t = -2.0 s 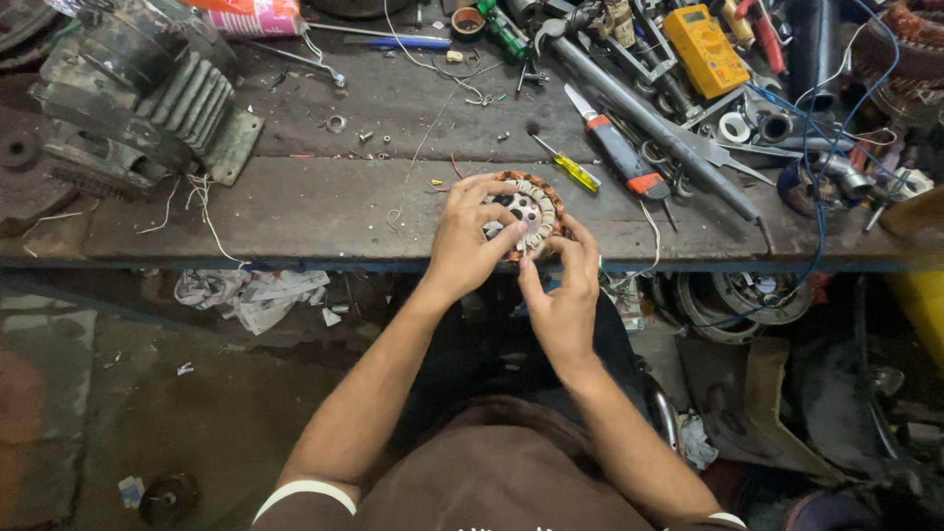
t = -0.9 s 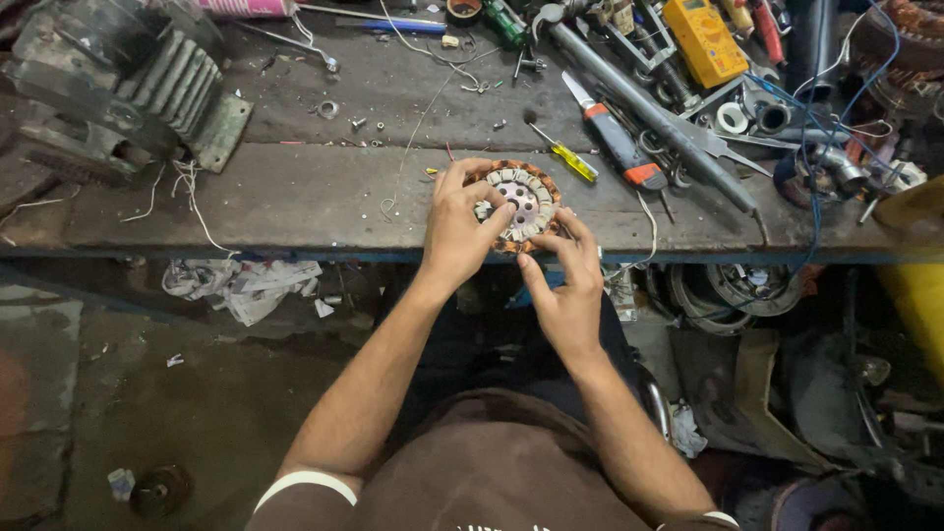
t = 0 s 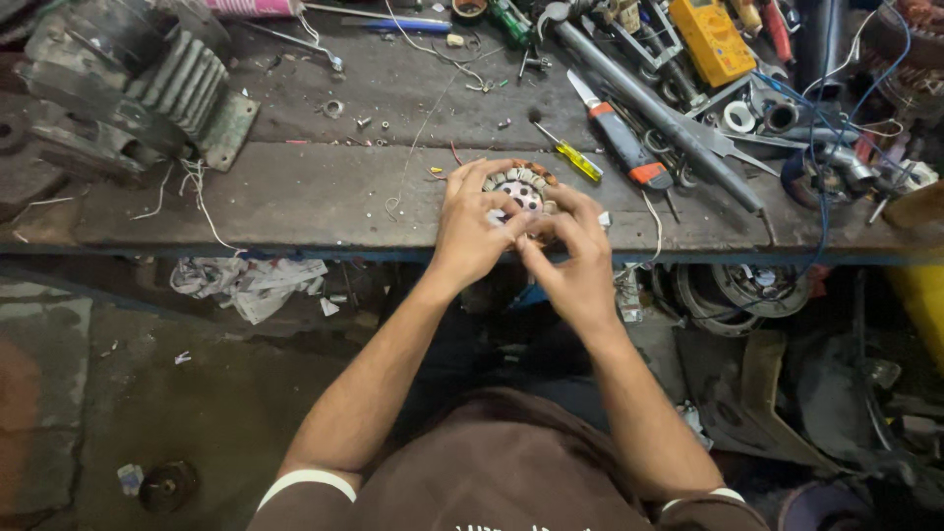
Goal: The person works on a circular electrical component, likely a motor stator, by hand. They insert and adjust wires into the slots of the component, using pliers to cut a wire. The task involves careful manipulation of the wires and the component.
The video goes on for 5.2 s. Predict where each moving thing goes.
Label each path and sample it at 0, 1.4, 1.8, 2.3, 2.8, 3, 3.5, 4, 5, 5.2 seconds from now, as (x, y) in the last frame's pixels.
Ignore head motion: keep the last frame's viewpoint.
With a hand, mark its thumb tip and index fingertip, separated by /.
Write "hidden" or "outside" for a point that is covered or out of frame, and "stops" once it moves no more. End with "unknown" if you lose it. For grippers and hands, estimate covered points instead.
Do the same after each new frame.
thin copper wire with white sleeve: hidden (526, 252) (524, 261) (525, 272) (526, 283) (531, 289) (539, 283) (518, 282) (537, 280) (543, 275)
left hand: (529, 220)/(518, 219) (528, 241)/(525, 186) (517, 191)/(527, 174) (526, 218)/(514, 220) (511, 219)/(506, 217) (510, 224)/(506, 216) (518, 248)/(513, 233) stops
right hand: (523, 245)/(532, 226) (528, 259)/(529, 252) (538, 294)/(542, 288) (580, 327)/(575, 329) (591, 358)/(584, 361) (593, 376)/(587, 379) (597, 355)/(591, 337) (507, 358)/(510, 363) (616, 320)/(602, 336) (596, 299)/(586, 311)

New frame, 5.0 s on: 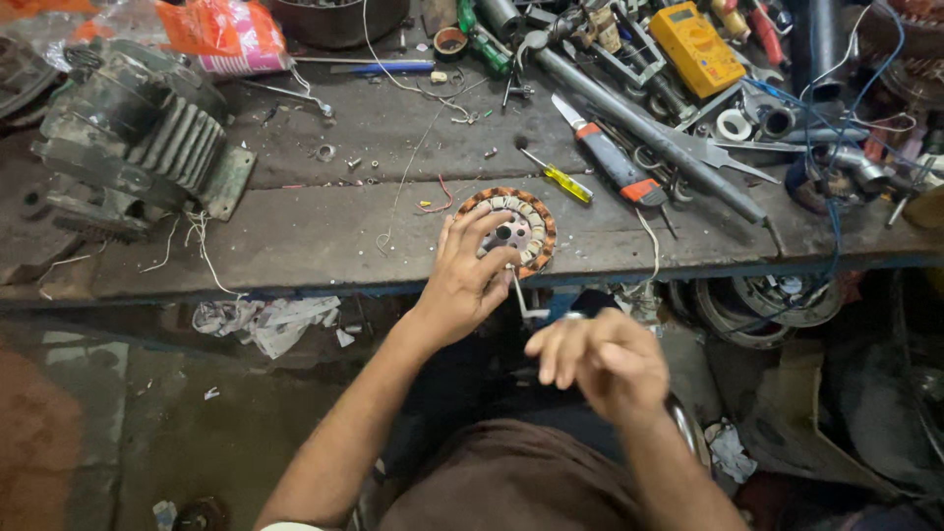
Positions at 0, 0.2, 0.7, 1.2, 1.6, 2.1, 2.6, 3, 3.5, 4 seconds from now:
thin copper wire with white sleeve: (525, 310) (537, 302) (542, 320) (548, 302) (549, 314) (531, 289) (489, 255) (495, 252) stops
left hand: (509, 278)/(514, 260) (510, 279)/(515, 261) (513, 279)/(503, 265) (513, 283)/(522, 263) (513, 283)/(518, 259) (522, 303)/(520, 299) (476, 255)/(484, 258) stops
right hand: (605, 348)/(595, 364) (591, 324)/(584, 337) (609, 321)/(609, 349) (609, 301)/(604, 320) (625, 322)/(620, 339) (605, 261)/(607, 255) (506, 225)/(508, 215) (522, 238)/(521, 227) (527, 234)/(528, 231) (528, 245)/(523, 237)

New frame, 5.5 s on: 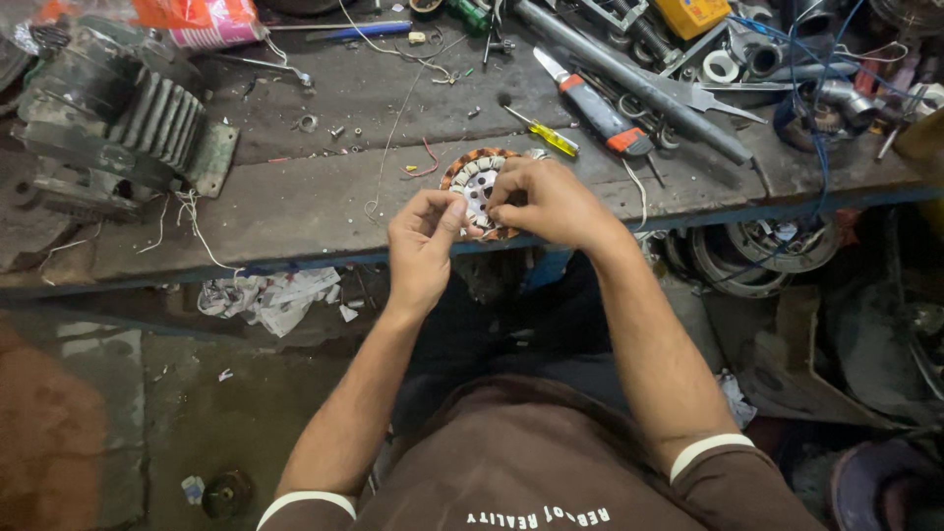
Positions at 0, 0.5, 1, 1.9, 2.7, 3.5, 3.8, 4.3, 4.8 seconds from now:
thin copper wire with white sleeve: (479, 218) (504, 240) (499, 262) (520, 235) (525, 260) (513, 272) (515, 264) (523, 259) (524, 241)
left hand: (461, 206)/(467, 206) (488, 213)/(494, 215) (481, 227)/(486, 221) (502, 225)/(522, 204) (520, 202)/(505, 191) (516, 245)/(518, 228) outside/(501, 530) (500, 228)/(497, 217) (503, 230)/(505, 218)
right hand: (497, 216)/(496, 208) (519, 230)/(513, 190) (515, 243)/(518, 222) (541, 241)/(539, 236) (579, 271)/(573, 272) (557, 324)/(553, 328) (542, 334)/(543, 337) (529, 342)/(525, 348) (593, 304)/(567, 309)

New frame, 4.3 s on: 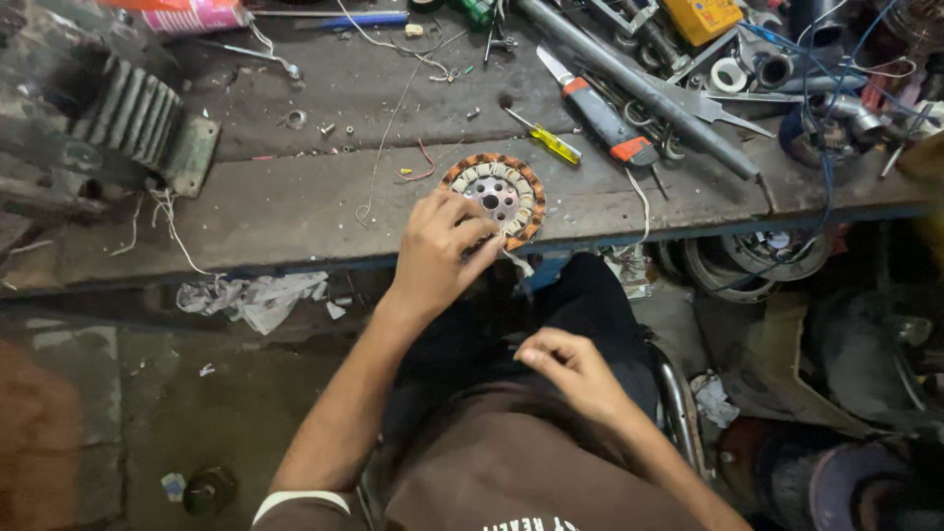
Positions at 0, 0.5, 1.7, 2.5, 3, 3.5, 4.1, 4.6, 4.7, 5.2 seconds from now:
thin copper wire with white sleeve: (522, 265) (529, 255) (507, 266) (508, 272) (508, 282) (505, 262) (509, 264) (510, 271) (506, 274) (514, 265)
left hand: (503, 240)/(499, 228) (505, 240)/(507, 228) (491, 245)/(500, 230) (496, 248)/(491, 234) (501, 224)/(489, 227) (489, 246)/(493, 233) (492, 230)/(507, 225) stops
right hand: (527, 351)/(522, 357) (599, 324)/(572, 326) (547, 316)/(537, 327) (548, 307)/(548, 337) (546, 344)/(544, 361) (549, 296)/(524, 284) (526, 310)/(527, 332) (512, 307)/(521, 329) (500, 316)/(508, 333) (532, 295)/(529, 317)

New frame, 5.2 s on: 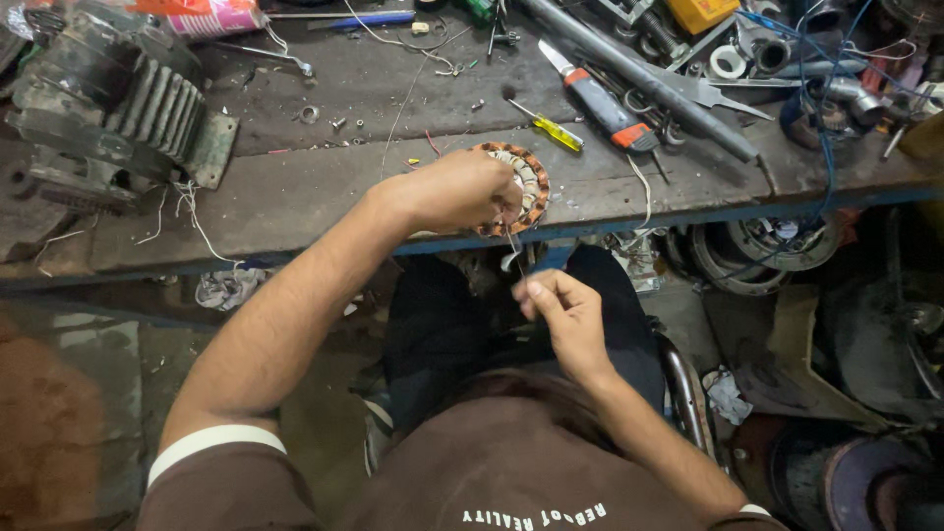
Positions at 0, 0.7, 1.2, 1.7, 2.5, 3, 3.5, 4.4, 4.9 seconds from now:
thin copper wire with white sleeve: (516, 255) (521, 259) (529, 243) (538, 198) (527, 201) (517, 195) (512, 191) (515, 184) (521, 183)
left hand: (497, 215)/(505, 218) (500, 246)/(502, 225) (512, 247)/(513, 226) (511, 207)/(503, 205) (506, 201)/(496, 200) (505, 208)/(495, 204) (502, 200)/(501, 188) (503, 202)/(505, 188) (501, 210)/(498, 198)
right hand: (535, 285)/(532, 307) (558, 271)/(551, 292) (555, 272)/(564, 284) (630, 161)/(612, 170) (544, 208)/(545, 198) (536, 165)/(536, 161) (538, 173)/(540, 170) (528, 188)/(524, 181) (535, 177)/(536, 173)

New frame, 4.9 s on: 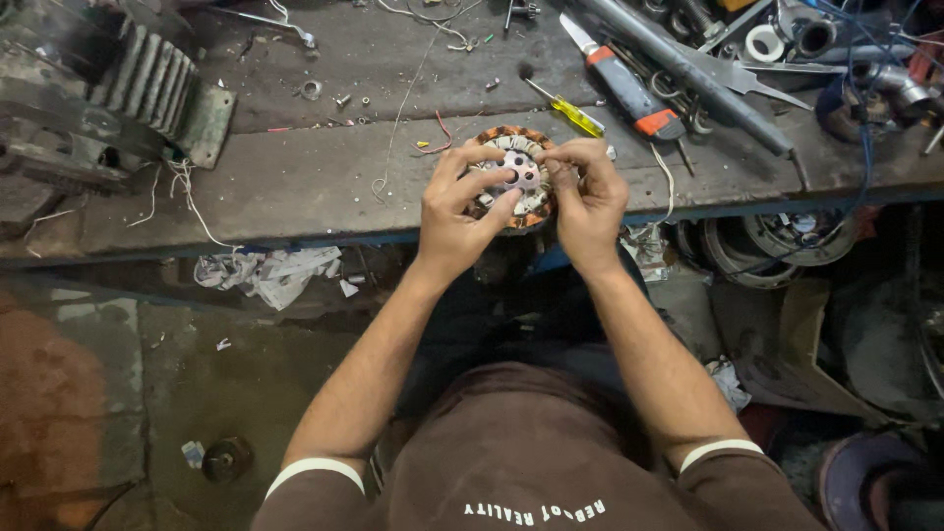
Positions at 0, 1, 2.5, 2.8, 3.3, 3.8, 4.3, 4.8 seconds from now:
thin copper wire with white sleeve: (533, 167) (532, 171) (521, 184) (520, 182) (506, 185) (505, 181) (502, 182) (521, 216)
left hand: (510, 196)/(507, 183) (518, 188)/(516, 177) (481, 174)/(483, 170) (478, 174)/(483, 170) (483, 177)/(485, 171) (481, 176)/(486, 171) (482, 177)/(487, 171) (497, 197)/(489, 200)
right hand: (548, 160)/(549, 157) (547, 169)/(552, 168) (540, 175)/(538, 173) (547, 180)/(537, 174) (518, 177)/(515, 176) (519, 174)/(514, 174) (517, 178)/(513, 176) (517, 192)/(516, 187)

